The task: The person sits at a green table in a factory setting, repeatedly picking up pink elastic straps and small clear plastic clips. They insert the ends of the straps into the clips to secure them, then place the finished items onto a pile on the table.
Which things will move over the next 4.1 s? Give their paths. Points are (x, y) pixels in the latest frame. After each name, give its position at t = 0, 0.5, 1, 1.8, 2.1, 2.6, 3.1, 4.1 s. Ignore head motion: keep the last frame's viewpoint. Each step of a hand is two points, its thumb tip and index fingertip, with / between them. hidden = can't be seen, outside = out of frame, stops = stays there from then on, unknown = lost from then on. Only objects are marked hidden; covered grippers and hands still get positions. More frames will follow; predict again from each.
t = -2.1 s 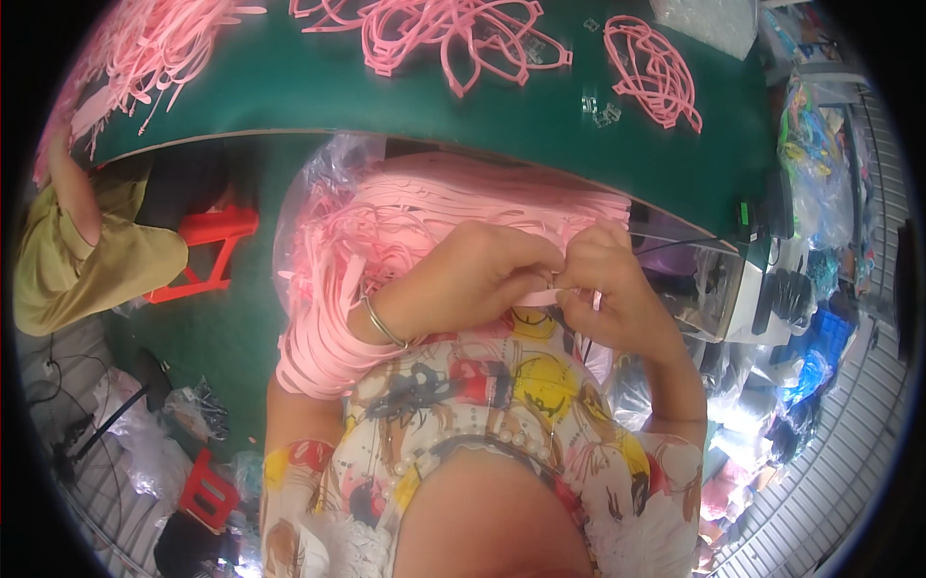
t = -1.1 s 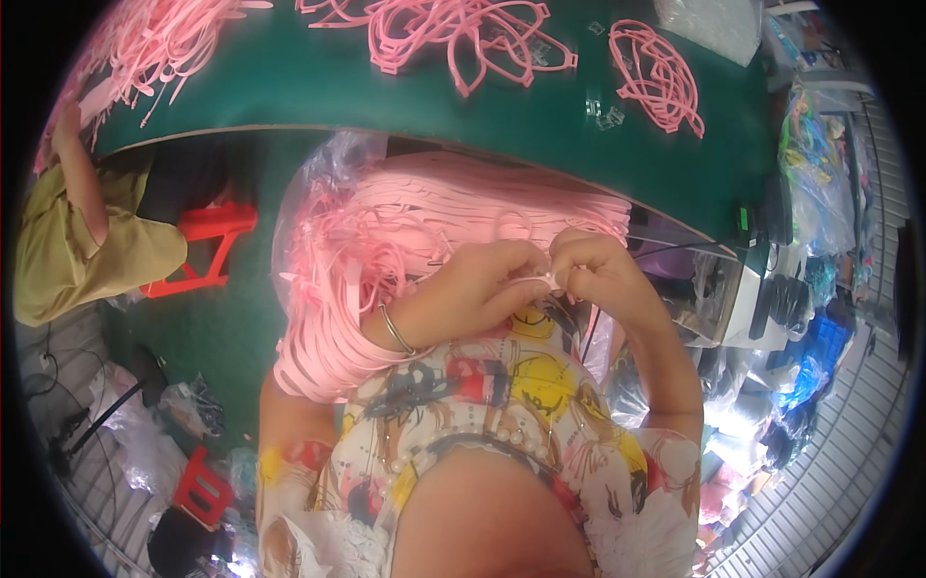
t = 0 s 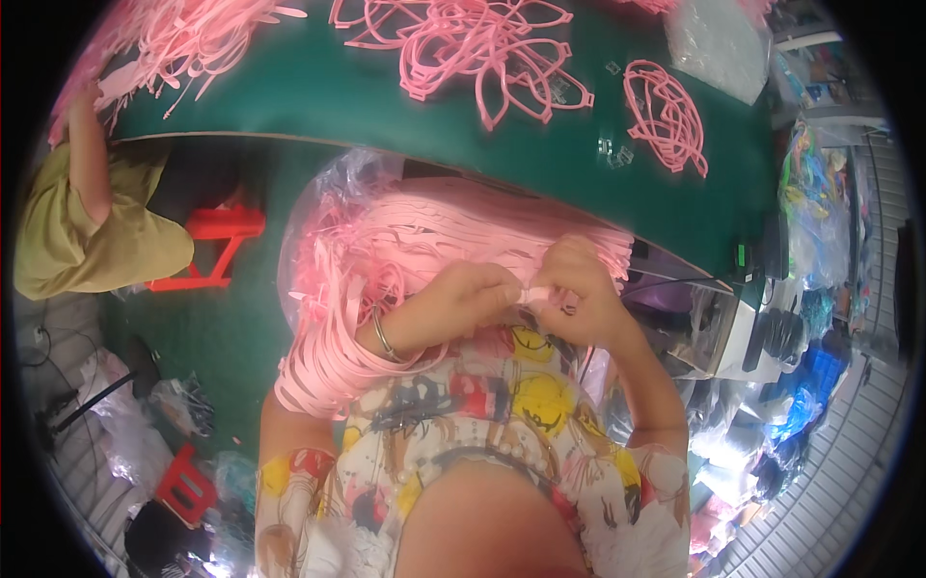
pink glasses-shaped frame with strap attached: (532, 295) (532, 288) (521, 291) (520, 305) (509, 313) (513, 301) (382, 247) hidden
bundle of looped pink straps: (330, 347) (328, 349) (328, 352) (328, 358) (335, 360) (328, 354) (305, 387) (330, 321)
left hand: (515, 290)/(518, 304) (514, 289)/(518, 303) (512, 294)/(512, 308) (505, 303)/(509, 320) (503, 302)/(506, 320) (510, 309)/(512, 298) (372, 239)/(398, 221) (518, 274)/(535, 255)
right hand: (534, 303)/(538, 290) (523, 301)/(525, 277) (532, 293)/(532, 287) (528, 307)/(526, 297) (533, 316)/(521, 310) (534, 301)/(527, 292) (467, 279)/(459, 229) (543, 127)/(547, 107)

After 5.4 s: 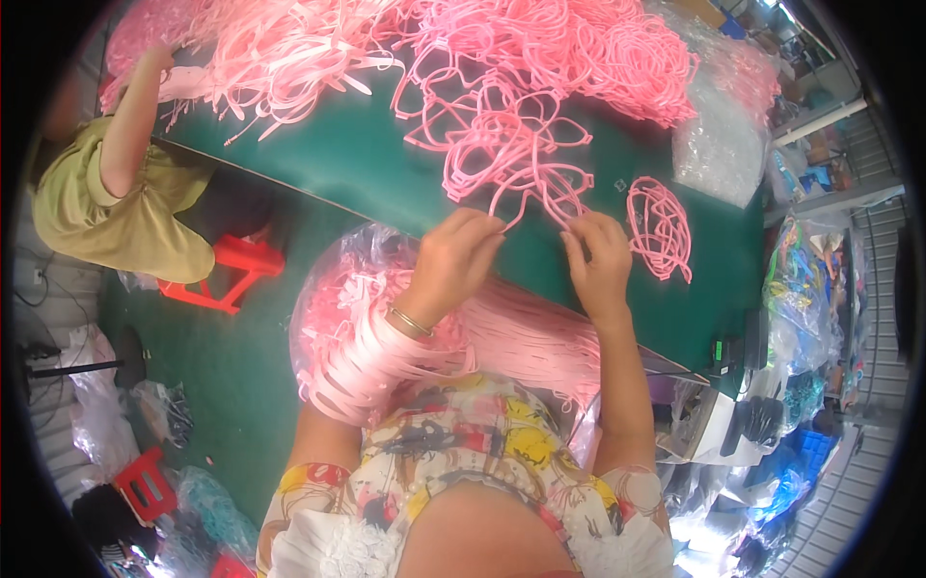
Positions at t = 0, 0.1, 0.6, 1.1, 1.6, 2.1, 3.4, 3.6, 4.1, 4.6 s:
pink glasses-shaped frame: (531, 199) (533, 202) (526, 224) (527, 226) (541, 287) (520, 345) (562, 400) (542, 394) (511, 378) (503, 385)
flat pink elastic strap: hidden hidden hidden hidden hidden hidden (576, 398) (570, 396) (552, 371) (562, 373)
bundle of looped pink straps: (365, 361) (365, 364) (375, 351) (373, 356) (353, 375) (359, 400) (378, 396) (374, 398) (347, 407) (351, 409)
left hand: (494, 234)/(498, 224) (493, 237)/(498, 227) (519, 206)/(510, 186) (514, 213)/(511, 206) (490, 260)/(491, 255) (509, 343)/(526, 324) (548, 417)/(549, 410) (538, 411)/(539, 405) (497, 367)/(510, 369) (497, 377)/(505, 380)
right hand: (569, 232)/(574, 222) (573, 231)/(579, 222) (543, 254)/(547, 242) (549, 243)/(555, 228) (578, 295)/(579, 275) (525, 337)/(513, 328) (570, 406)/(570, 389) (595, 417)/(586, 404) (558, 375)/(547, 378) (576, 369)/(561, 374)

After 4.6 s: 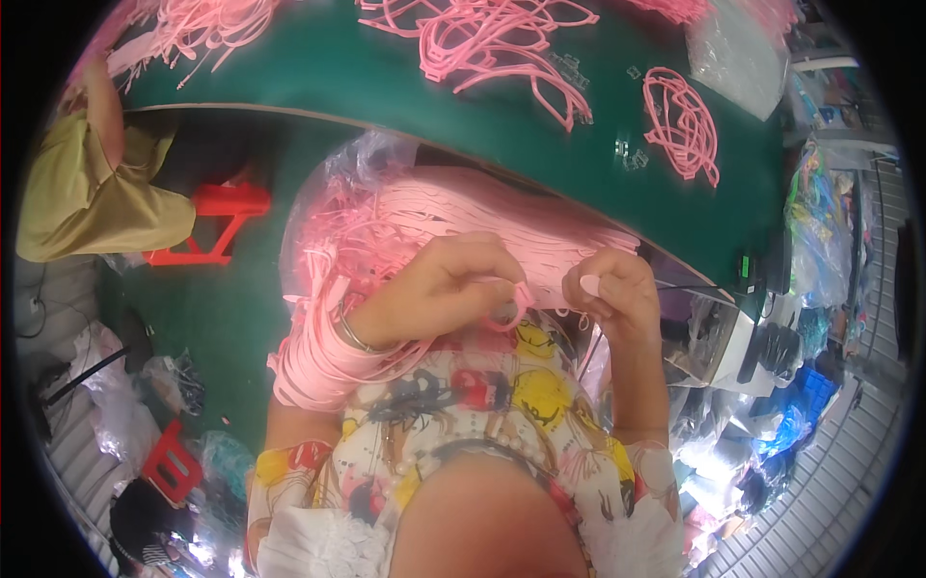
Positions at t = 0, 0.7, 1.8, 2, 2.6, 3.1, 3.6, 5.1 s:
pink glasses-shaped frame: (515, 302) (520, 276) (539, 302) (540, 311) (535, 304) (543, 306) (530, 286) (448, 232)
flat pink elastic strap: (586, 285) (604, 289) (585, 276) (577, 274) (572, 292) (570, 297) (590, 287) (518, 266)
bundle of looped pink straps: (327, 350) (333, 338) (341, 341) (341, 343) (338, 341) (346, 341) (344, 340) (316, 361)
left hand: (506, 292)/(515, 295) (524, 296)/(526, 287) (549, 298)/(549, 276) (541, 302)/(541, 277) (541, 298)/(549, 291) (547, 304)/(548, 282) (534, 297)/(549, 289) (451, 242)/(465, 238)
right hand: (602, 280)/(584, 286) (704, 245)/(699, 271) (631, 246)/(610, 278) (627, 251)/(605, 283) (635, 252)/(614, 285) (622, 274)/(592, 295) (650, 244)/(638, 279) (636, 254)/(614, 289)

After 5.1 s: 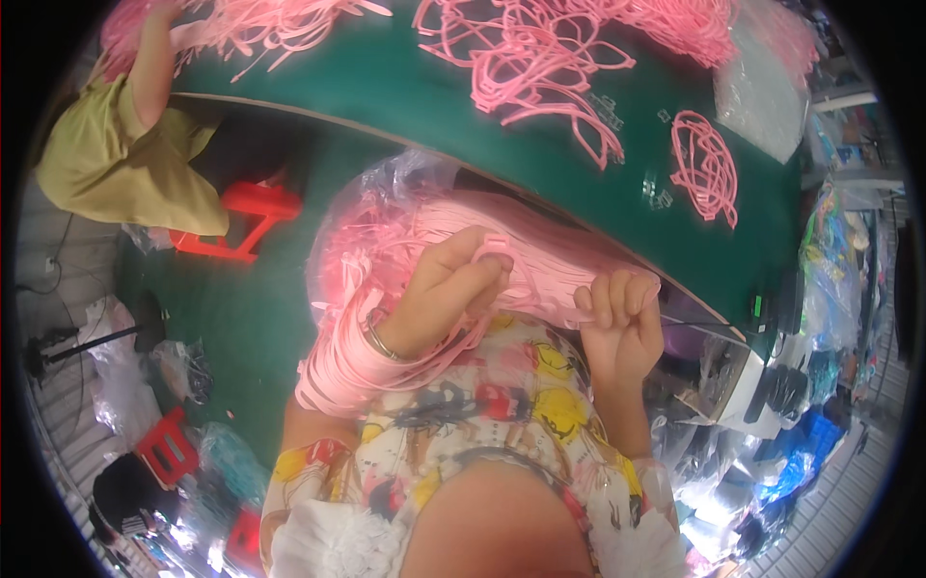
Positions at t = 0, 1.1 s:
pink glasses-shaped frame: (489, 253) (625, 340)
flat pink elastic strap: (550, 289) (577, 345)
bundle of looped pink straps: (352, 358) (496, 374)
left hand: (491, 262)/(503, 260) (614, 331)/(642, 329)
right hand: (656, 285)/(634, 317) (524, 383)/(512, 374)

